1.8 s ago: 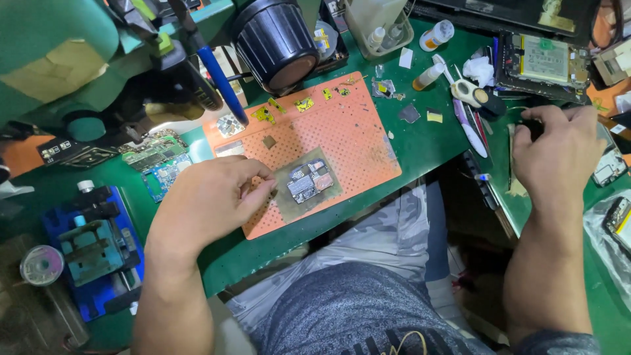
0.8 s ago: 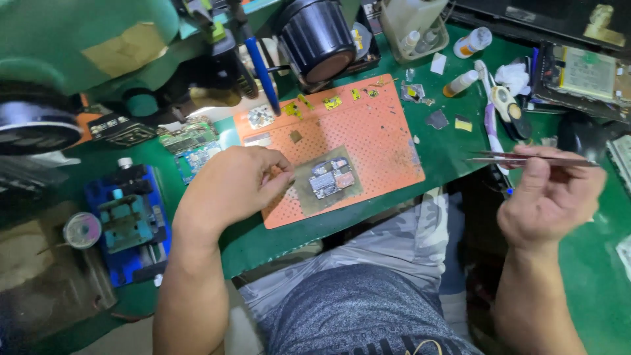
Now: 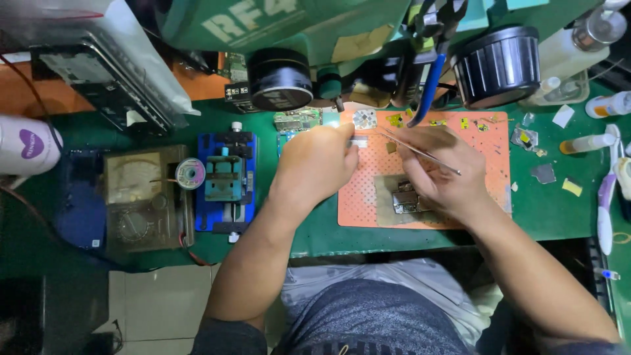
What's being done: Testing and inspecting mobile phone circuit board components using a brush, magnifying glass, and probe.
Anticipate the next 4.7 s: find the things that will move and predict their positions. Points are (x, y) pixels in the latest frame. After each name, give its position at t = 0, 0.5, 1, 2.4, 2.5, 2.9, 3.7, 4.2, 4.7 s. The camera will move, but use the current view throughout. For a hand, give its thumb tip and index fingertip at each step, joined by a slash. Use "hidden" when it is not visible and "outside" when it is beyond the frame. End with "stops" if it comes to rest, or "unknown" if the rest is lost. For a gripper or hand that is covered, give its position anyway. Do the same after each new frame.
metal tweezers with red grip: (422, 153) (417, 152) (434, 185) (600, 240) outside (628, 225) outside outside outside
purple and white toothbrush: (606, 192) (606, 192) (606, 192) (606, 192) (606, 192) (606, 192) outside (462, 222) (417, 230)
tiny black chip: hidden hidden hidden (390, 183) (403, 175) (421, 189) hidden hidden hidden
left hand: (353, 148)/(351, 136) (353, 147)/(348, 146) (354, 143)/(356, 134) (338, 132)/(443, 120) (361, 128)/(450, 113) (403, 143)/(477, 145) (363, 129)/(447, 114) (347, 127)/(428, 105) (353, 134)/(426, 114)
right hand: (399, 144)/(399, 137) (396, 147)/(399, 140) (403, 169)/(397, 158) (611, 248)/outside outside outside outside (466, 258)/(469, 233) (421, 254)/(420, 237)

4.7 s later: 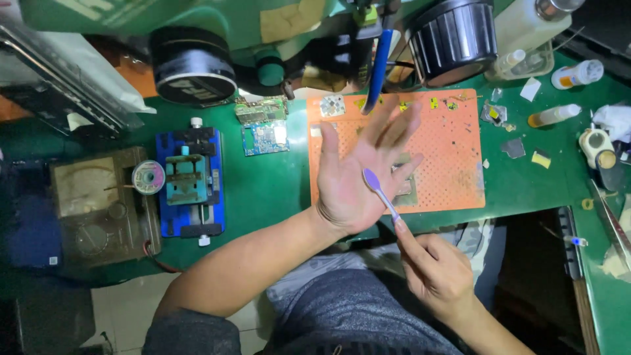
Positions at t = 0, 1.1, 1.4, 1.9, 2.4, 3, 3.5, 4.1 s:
purple and white toothbrush: (397, 219) (402, 236) (467, 228) (587, 190) stops
crumpled white tissue: (613, 120) (613, 120) (613, 120) (613, 120) outside (375, 185) (391, 189) (376, 188)
left hand: (323, 125)/(397, 99) (308, 129)/(391, 85) (304, 115)/(385, 78) (317, 118)/(399, 84) (321, 117)/(404, 83) (330, 129)/(413, 92) (320, 130)/(409, 85) (320, 131)/(408, 90)
right hand: (403, 242)/(400, 225) (407, 258)/(404, 242) (462, 255)/(496, 233) (602, 190)/(606, 184) outside (382, 198)/(376, 192) (388, 207)/(390, 187) (380, 191)/(378, 183)

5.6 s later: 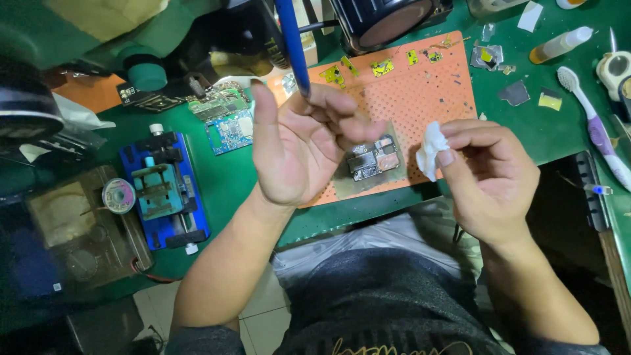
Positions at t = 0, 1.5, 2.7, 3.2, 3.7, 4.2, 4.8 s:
metal tweezers with red grip: hidden outside (387, 226) (394, 230) (523, 216) (470, 205) (358, 229)
crumpled white tissue: (431, 150) outside stops
tiny black chip: hidden hidden hidden hidden (413, 184) (374, 174) (368, 168)
left hand: (261, 92)/(353, 110) (353, 174)/(349, 134) (357, 178)/(361, 141) (358, 178)/(362, 142) (337, 114)/(423, 133) (291, 112)/(400, 73) (280, 117)/(376, 54)
right hand: (444, 148)/(452, 144) (609, 201)/(630, 171) (377, 198)/(367, 193) (378, 195)/(371, 193) (468, 197)/(463, 177) (424, 197)/(427, 177) (375, 211)/(367, 170)

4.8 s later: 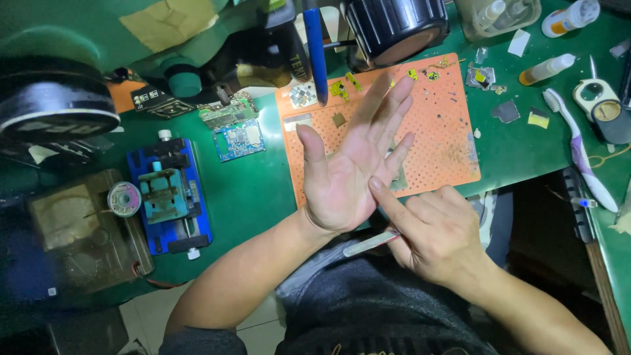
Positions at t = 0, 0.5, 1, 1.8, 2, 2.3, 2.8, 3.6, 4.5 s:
metal tweezers with red grip: (380, 240) (411, 263) (627, 180) (605, 167) stops
white and black folding magnifier loupe: (603, 107) (603, 107) (603, 107) outside (626, 108) (594, 127) (533, 164) (413, 186) (413, 187)
tiny black chip: (376, 182) (370, 176) (376, 179) (379, 163) (379, 158) (372, 151) (381, 158) (375, 164) (378, 166)
left hand: (298, 130)/(389, 74) (284, 123)/(372, 71) (300, 124)/(395, 101) (322, 99)/(401, 77) (324, 96)/(399, 72) (316, 93)/(390, 68) (318, 104)/(399, 73) (312, 101)/(404, 66) (322, 104)/(418, 72)
right hand: (383, 223)/(376, 184) (410, 227)/(399, 209) (585, 179)/(592, 165) (606, 112)/outside unknown

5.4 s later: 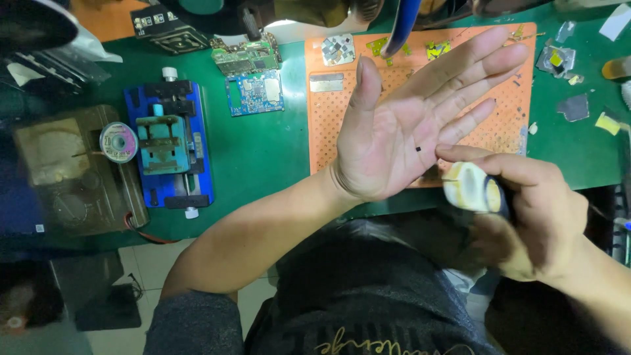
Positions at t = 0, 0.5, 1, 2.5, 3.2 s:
white and black folding magnifier loupe: (476, 189) (466, 208) (492, 237) (619, 136) (558, 150)
left hand: (362, 64)/(498, 35) (391, 81)/(513, 66) (416, 92)/(502, 80) (475, 128)/(459, 65) (482, 119)/(494, 104)
right hand: (476, 210)/(459, 166) (440, 192)/(432, 157) (469, 191)/(447, 177) (541, 167)/(568, 107) (488, 166)/(537, 117)

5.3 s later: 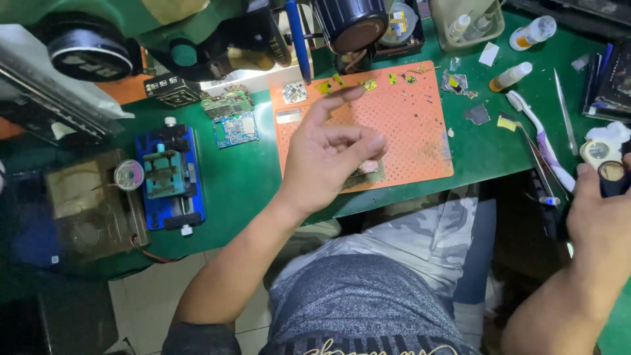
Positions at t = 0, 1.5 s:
left hand: (380, 142)/(360, 97) (358, 186)/(348, 137)

